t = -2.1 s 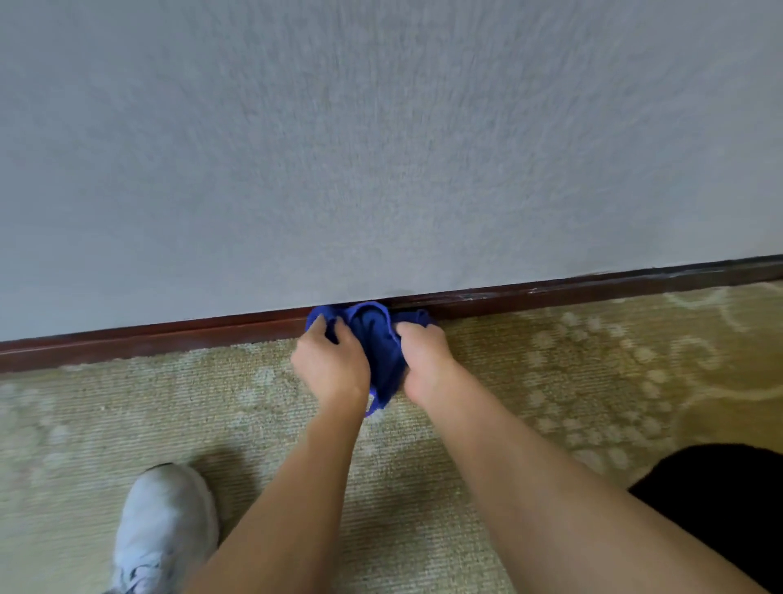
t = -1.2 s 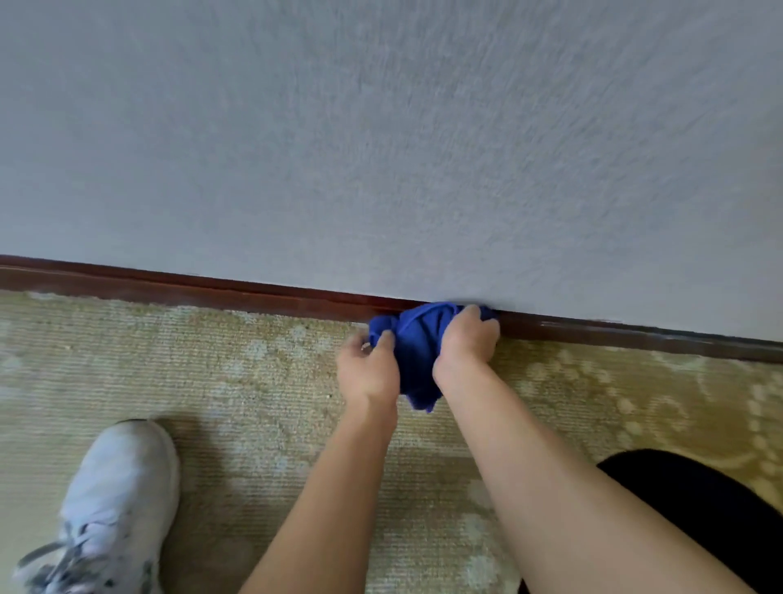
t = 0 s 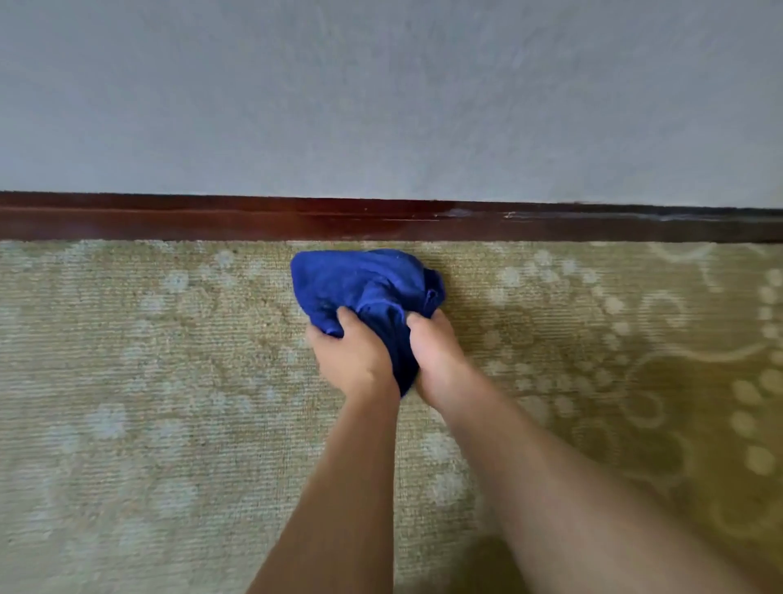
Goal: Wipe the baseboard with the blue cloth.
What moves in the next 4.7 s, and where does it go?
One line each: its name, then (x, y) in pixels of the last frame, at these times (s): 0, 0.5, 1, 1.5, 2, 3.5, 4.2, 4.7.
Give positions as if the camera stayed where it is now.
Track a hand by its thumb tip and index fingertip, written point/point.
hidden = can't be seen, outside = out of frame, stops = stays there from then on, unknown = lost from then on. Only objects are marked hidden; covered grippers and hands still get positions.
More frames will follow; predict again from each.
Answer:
blue cloth: (369, 298) (405, 267) (467, 260) (432, 265) (484, 243) (678, 266) (628, 283) (586, 276)
left hand: (335, 307)/(325, 309) (367, 258)/(325, 247) (396, 235)/(386, 240) (392, 249)/(372, 244) (404, 219)/(379, 221) (645, 214)/(646, 236) (609, 248)/(585, 230) (543, 261)/(540, 254)
right hand: (405, 319)/(399, 304) (433, 275)/(426, 279) (494, 247)/(489, 239) (459, 262)/(459, 256) (527, 228)/(520, 224) (722, 260)/(708, 255) (668, 259)/(651, 257) (633, 225)/(613, 235)

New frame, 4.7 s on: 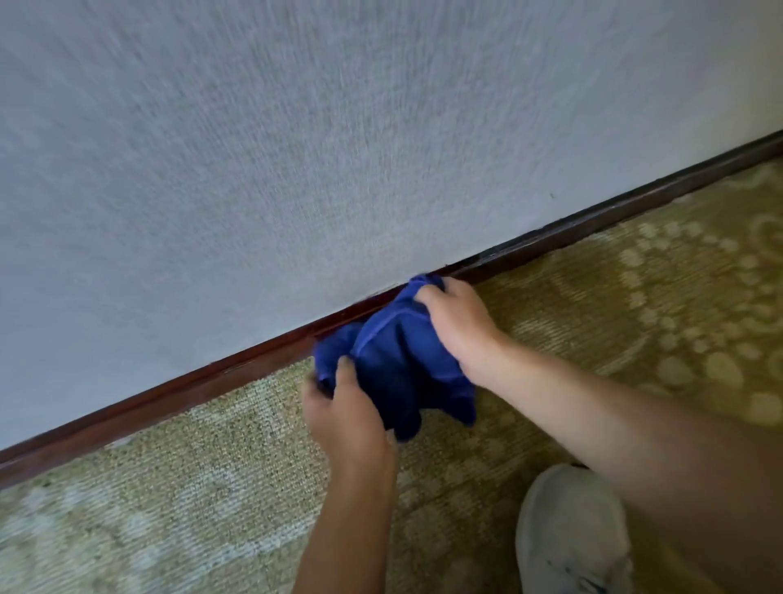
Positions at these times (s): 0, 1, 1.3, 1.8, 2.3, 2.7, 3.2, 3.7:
blue cloth: (398, 353) (378, 354) (365, 358) (399, 357) (512, 359) (487, 301) (489, 296) (512, 288)
left hand: (346, 360)/(343, 353) (342, 350)/(345, 338) (336, 357)/(343, 342) (344, 346)/(351, 357) (430, 333)/(428, 357) (437, 287)/(435, 286) (445, 279)/(463, 308) (488, 268)/(477, 276)
right hand: (414, 285)/(410, 296) (388, 317)/(380, 307) (381, 318)/(377, 303) (407, 317)/(405, 311) (514, 308)/(509, 313) (510, 267)/(494, 261) (500, 283)/(490, 281) (530, 290)/(511, 278)

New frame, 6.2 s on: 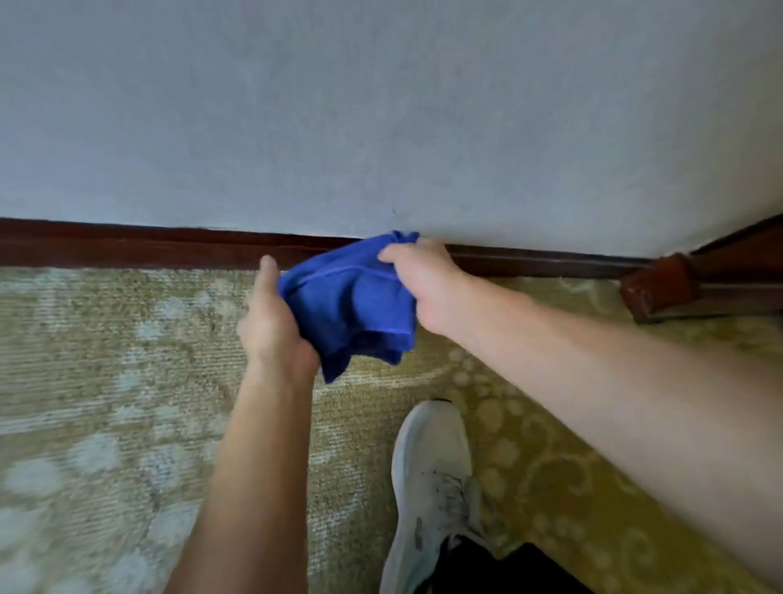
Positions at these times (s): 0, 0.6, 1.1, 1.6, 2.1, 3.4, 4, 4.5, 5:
blue cloth: (350, 300) (451, 386) (484, 330) (519, 288) (556, 283) (506, 252) (560, 273) (527, 279) (480, 302)
left hand: (259, 267)/(293, 279) (408, 366)/(407, 365) (455, 306)/(444, 311) (480, 257)/(459, 240) (500, 269)/(478, 262) (467, 246)/(447, 238) (535, 276)/(544, 264) (509, 283)/(511, 284) (457, 305)/(470, 300)
right hand: (365, 260)/(369, 251) (477, 328)/(489, 332) (514, 284)/(523, 288) (538, 269)/(533, 268) (577, 276)/(564, 274) (525, 247)/(512, 241) (593, 234)/(588, 236) (557, 243)/(552, 240) (499, 264)/(500, 259)

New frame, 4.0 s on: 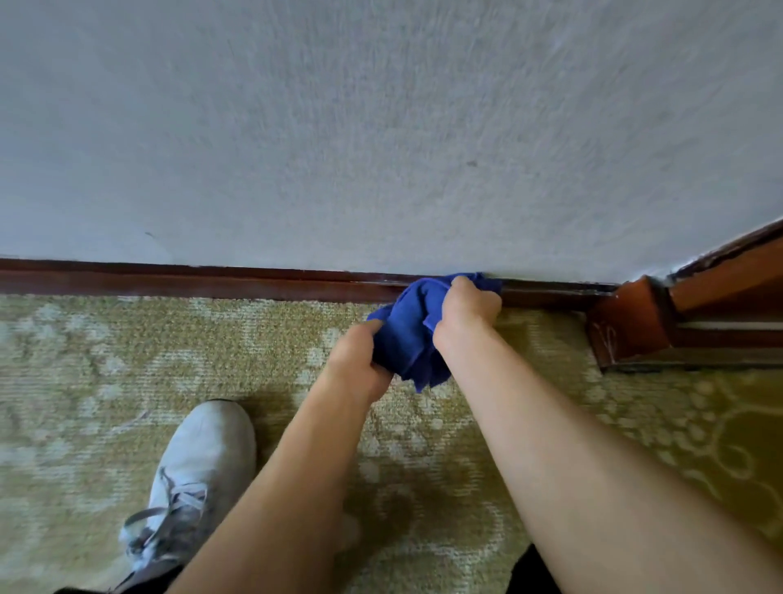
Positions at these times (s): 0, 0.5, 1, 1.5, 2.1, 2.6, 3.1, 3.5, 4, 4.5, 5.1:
blue cloth: (416, 325) (377, 328) (296, 351) (408, 348) (445, 324) (471, 313) (541, 320) (515, 323) (405, 322) (311, 301) (454, 347)
left hand: (379, 326)/(394, 313) (349, 331)/(369, 331) (269, 351)/(306, 345) (364, 345)/(364, 337) (422, 312)/(421, 302) (450, 302)/(439, 301) (518, 319)/(513, 316) (490, 326)/(472, 334) (383, 331)/(364, 339) (284, 292)/(284, 299) (421, 326)/(412, 334)
right hand: (457, 282)/(466, 282) (406, 289)/(414, 284) (314, 311)/(316, 305) (455, 305)/(447, 301) (488, 307)/(485, 311) (519, 297)/(517, 297) (589, 289)/(600, 293) (563, 294)/(562, 288) (442, 289)/(441, 289) (345, 302)/(343, 299) (501, 324)/(508, 313)

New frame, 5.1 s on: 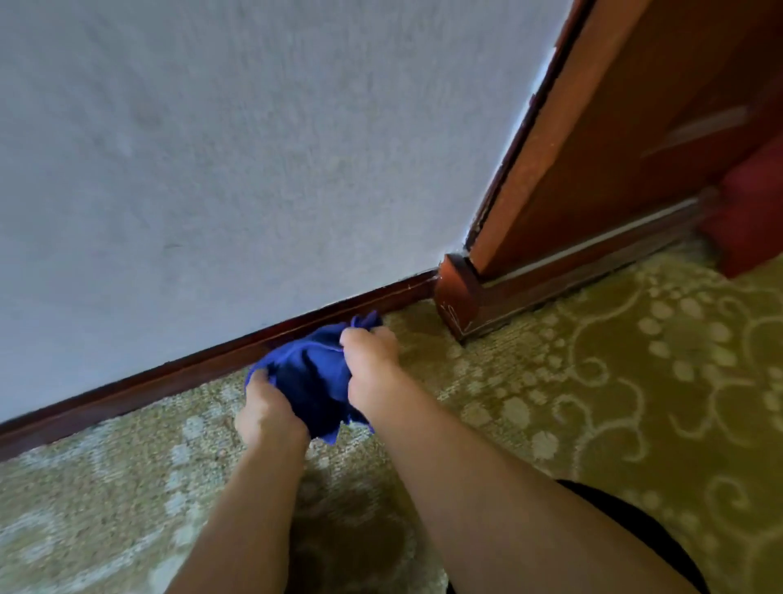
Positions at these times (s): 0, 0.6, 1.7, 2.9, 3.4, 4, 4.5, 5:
blue cloth: (313, 376) (282, 406) (377, 365) (452, 318) (448, 350) (458, 359) (466, 347) (467, 354)
left hand: (274, 369)/(279, 376) (231, 352)/(250, 360) (321, 346)/(315, 344) (444, 281)/(433, 277) (426, 305)/(433, 309) (432, 307)/(418, 298) (440, 298)/(439, 285) (436, 335)/(429, 329)
right hand: (347, 338)/(349, 327) (333, 372)/(327, 360) (400, 357)/(398, 359) (463, 333)/(460, 328) (469, 344)/(466, 337) (487, 347)/(472, 350) (498, 331)/(492, 337) (504, 329)/(506, 328)

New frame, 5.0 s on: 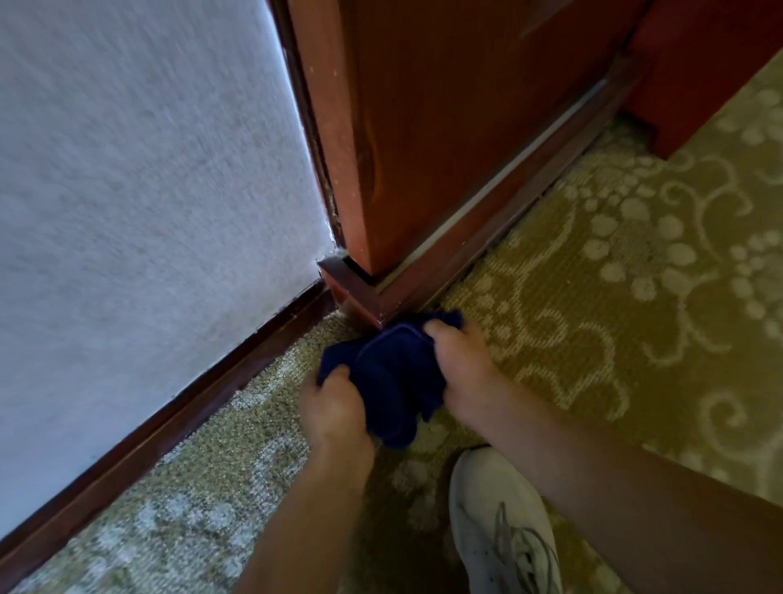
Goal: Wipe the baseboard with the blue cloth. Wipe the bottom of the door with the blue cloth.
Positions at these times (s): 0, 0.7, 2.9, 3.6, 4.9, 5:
blue cloth: (391, 374) (386, 346) (449, 322) (470, 292) (475, 284) (490, 289)
left hand: (344, 370)/(338, 360) (336, 289)/(335, 288) (410, 330)/(406, 332) (425, 297)/(422, 294) (432, 298)/(436, 299) (447, 299)/(447, 299)
right hand: (424, 327)/(430, 320) (427, 320)/(429, 309) (455, 283)/(453, 282) (486, 234)/(477, 235) (483, 235)/(480, 241) (498, 240)/(492, 244)

